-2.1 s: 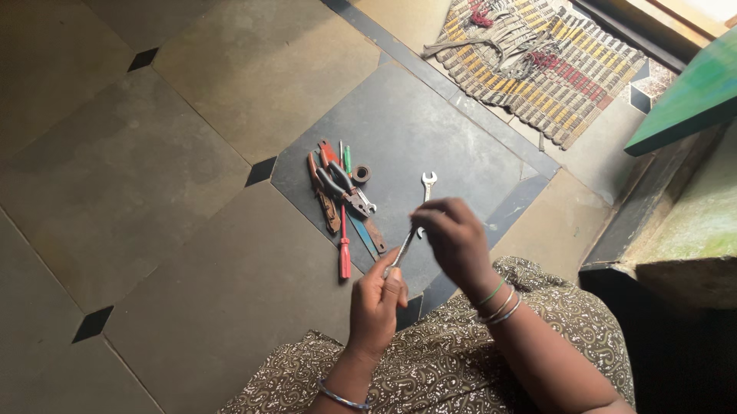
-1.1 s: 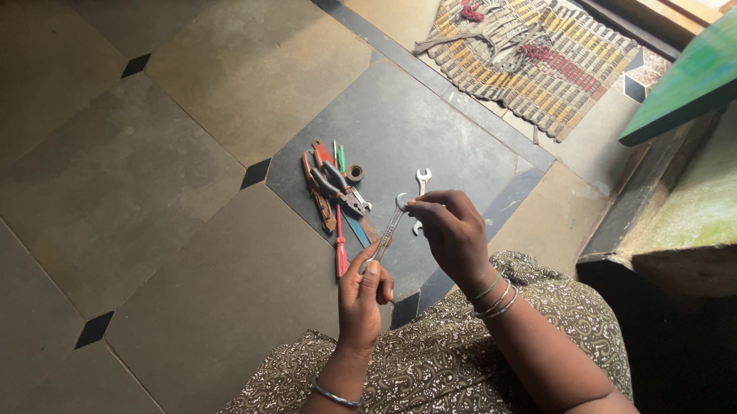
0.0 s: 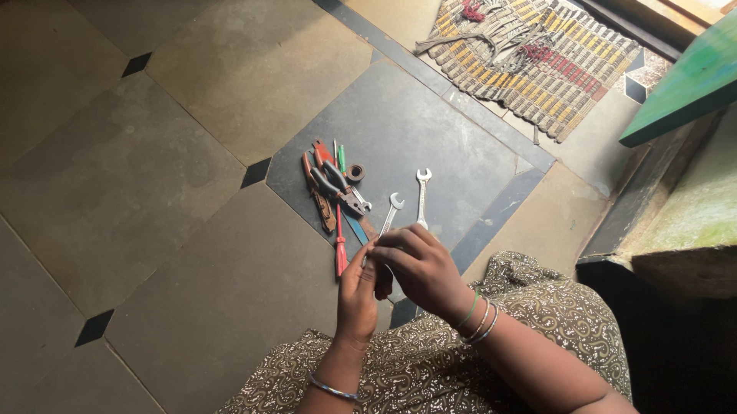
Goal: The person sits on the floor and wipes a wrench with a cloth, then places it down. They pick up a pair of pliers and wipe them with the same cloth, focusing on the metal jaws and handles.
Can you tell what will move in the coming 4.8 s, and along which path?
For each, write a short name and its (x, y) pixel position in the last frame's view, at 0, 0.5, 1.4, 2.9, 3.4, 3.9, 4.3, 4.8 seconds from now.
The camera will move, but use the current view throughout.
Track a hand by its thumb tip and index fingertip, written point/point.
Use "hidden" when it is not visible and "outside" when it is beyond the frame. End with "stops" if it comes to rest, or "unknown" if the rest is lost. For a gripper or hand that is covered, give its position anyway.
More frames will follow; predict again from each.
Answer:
small yellowish cloth: hidden hidden (449, 228) (445, 226) (456, 221) (430, 230) (427, 226) hidden
left hand: (372, 255)/(386, 237) (366, 257)/(386, 237) (369, 255)/(388, 235) (367, 254)/(385, 232) (366, 255)/(389, 232) (357, 252)/(382, 234) (363, 253)/(387, 235) (366, 257)/(391, 236)
right hand: (386, 262)/(375, 252) (386, 262)/(376, 251) (396, 248)/(383, 234) (391, 246)/(389, 243) (399, 238)/(394, 234) (394, 266)/(380, 261) (396, 272)/(380, 267) (408, 232)/(401, 232)

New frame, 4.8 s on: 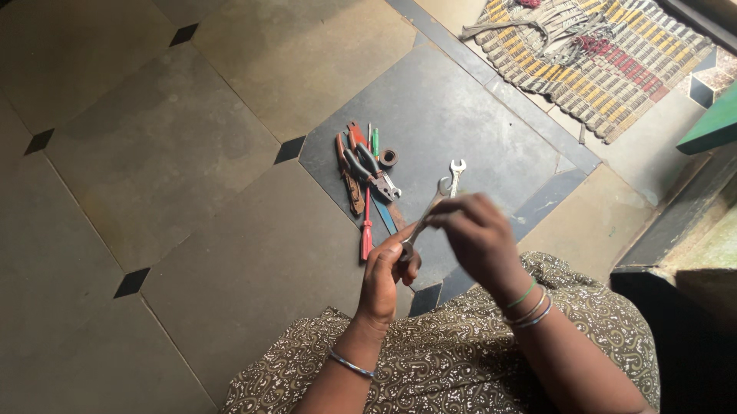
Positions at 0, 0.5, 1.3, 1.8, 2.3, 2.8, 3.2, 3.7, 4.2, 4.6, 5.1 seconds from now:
silver open-ended wrench: (425, 217) (425, 223) (418, 223) (403, 225) (418, 242) (415, 234) (411, 228) (418, 234) (414, 234) (415, 231) (415, 225)
small yellowish cloth: hidden hidden (447, 200) (431, 221) (429, 227) (421, 229) (407, 236) (430, 228) hidden hidden hidden
left hand: (394, 243)/(422, 224) (412, 252)/(423, 222) (409, 240)/(409, 224) (383, 238)/(396, 223) (420, 249)/(418, 242) (409, 240)/(417, 240) (411, 241)/(418, 238) (418, 243)/(427, 241) (425, 248)/(423, 231) (422, 246)/(420, 226) (417, 244)/(420, 227)
right hand: (441, 221)/(434, 221) (439, 233)/(433, 233) (453, 217)/(452, 208) (446, 232)/(440, 224) (439, 231)/(434, 228) (437, 237)/(431, 231) (416, 240)/(418, 241) (442, 236)/(433, 228) (421, 231)/(419, 218) (423, 226)/(438, 217) (422, 229)/(433, 223)

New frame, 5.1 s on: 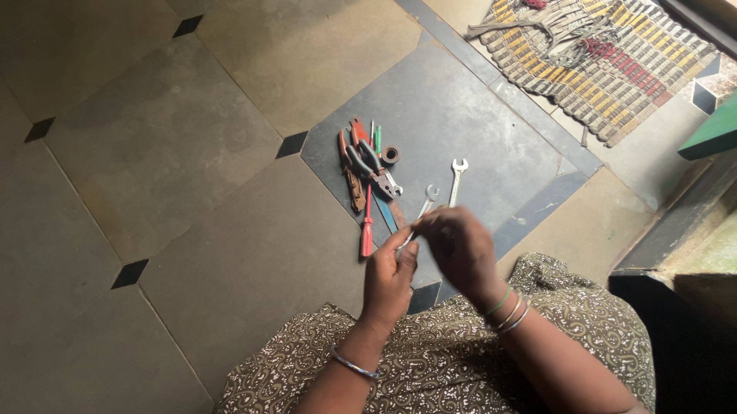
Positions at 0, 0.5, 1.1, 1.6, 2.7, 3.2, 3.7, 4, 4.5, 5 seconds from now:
silver open-ended wrench: (417, 223) (420, 222) (434, 230) (437, 231) (418, 227) (432, 226) (430, 224) (428, 222) (426, 227) (421, 222)
small yellowish cloth: hidden (427, 213) (452, 203) (457, 199) (428, 212) (464, 188) (456, 193) (458, 190) (507, 215) (500, 219)
left hand: (418, 242)/(421, 226) (420, 243)/(426, 226) (432, 251)/(432, 231) (433, 254)/(432, 233) (417, 246)/(418, 227) (421, 251)/(431, 231) (424, 249)/(430, 229) (422, 248)/(427, 226) (407, 252)/(428, 222) (386, 240)/(421, 223)
right hand: (424, 228)/(436, 222) (431, 215)/(441, 210) (455, 197)/(474, 192) (462, 196)/(482, 188) (428, 218)/(442, 215) (467, 191)/(482, 183) (455, 198)/(469, 191) (457, 195)/(471, 185) (438, 212)/(448, 215) (431, 217)/(441, 220)

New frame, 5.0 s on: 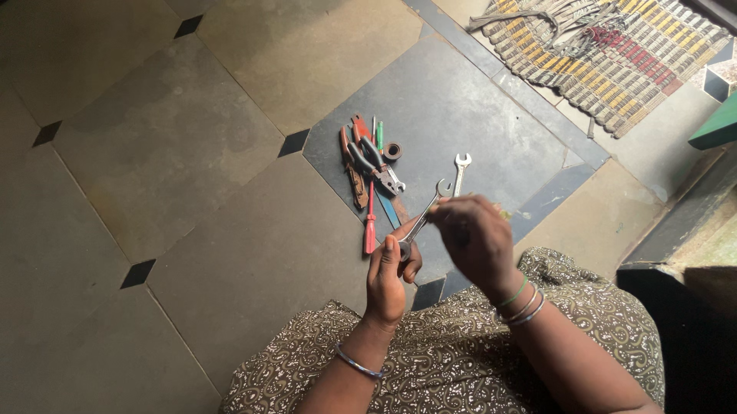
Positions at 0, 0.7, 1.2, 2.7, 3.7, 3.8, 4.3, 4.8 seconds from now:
small yellowish cloth: (502, 214) hidden hidden hidden (449, 200) (448, 200) (442, 198) (455, 183)
left hand: (388, 236)/(423, 219) (391, 231)/(425, 219) (399, 232)/(427, 217) (413, 239)/(424, 221) (423, 244)/(431, 223) (416, 240)/(426, 220) (413, 240)/(424, 220) (404, 237)/(418, 219)
right hand: (432, 213)/(442, 216) (424, 237)/(427, 235) (425, 228)/(432, 223) (438, 211)/(440, 210) (451, 196)/(457, 197) (432, 216)/(441, 214) (438, 203)/(451, 200) (451, 188)/(466, 188)

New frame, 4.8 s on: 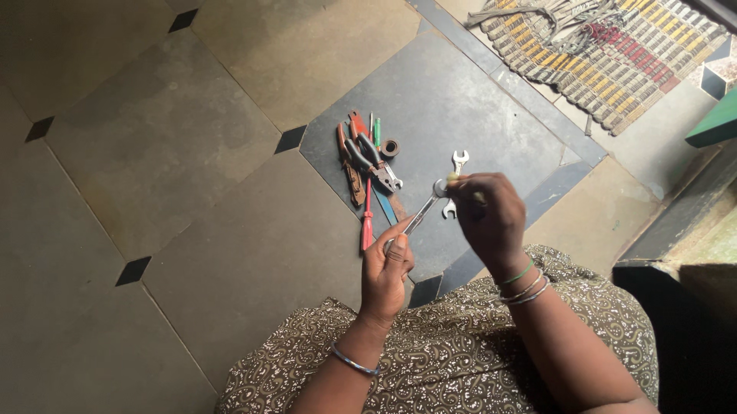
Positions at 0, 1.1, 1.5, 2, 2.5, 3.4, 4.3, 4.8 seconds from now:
small yellowish cloth: (454, 182) (403, 229) (453, 228) (405, 233) stops
left hand: (402, 236)/(416, 218) (383, 236)/(419, 225) (377, 230)/(413, 211) (383, 230)/(415, 206) (374, 230)/(402, 207) (390, 234)/(413, 210) stops
right hand: (450, 187)/(464, 187) (402, 254)/(417, 236) (403, 264)/(406, 256) (405, 247)/(407, 234) (411, 250)/(409, 236) (406, 248)/(409, 233) (405, 249)/(405, 240) (411, 243)/(418, 237)

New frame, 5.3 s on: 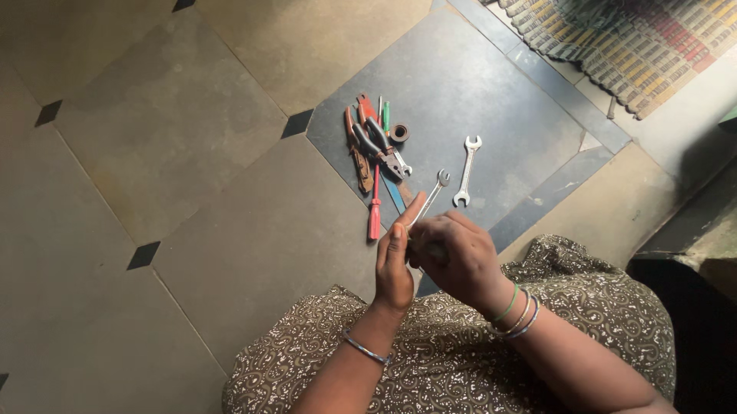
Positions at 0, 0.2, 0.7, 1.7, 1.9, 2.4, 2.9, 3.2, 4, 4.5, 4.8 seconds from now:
small yellowish cloth: (411, 233) (419, 219) (413, 234) (414, 231) (409, 233) (418, 225) (411, 232) (417, 228) (416, 233) (419, 228) (448, 194)
right hand: (414, 246)/(424, 235) (428, 223)/(439, 209) (413, 248)/(429, 237) (428, 233)/(431, 229) (420, 238)/(424, 235) (427, 223)/(436, 224) (421, 240)/(429, 238) (426, 227)/(434, 230) (429, 230)/(438, 231) (428, 229)/(439, 229) (452, 194)/(469, 192)

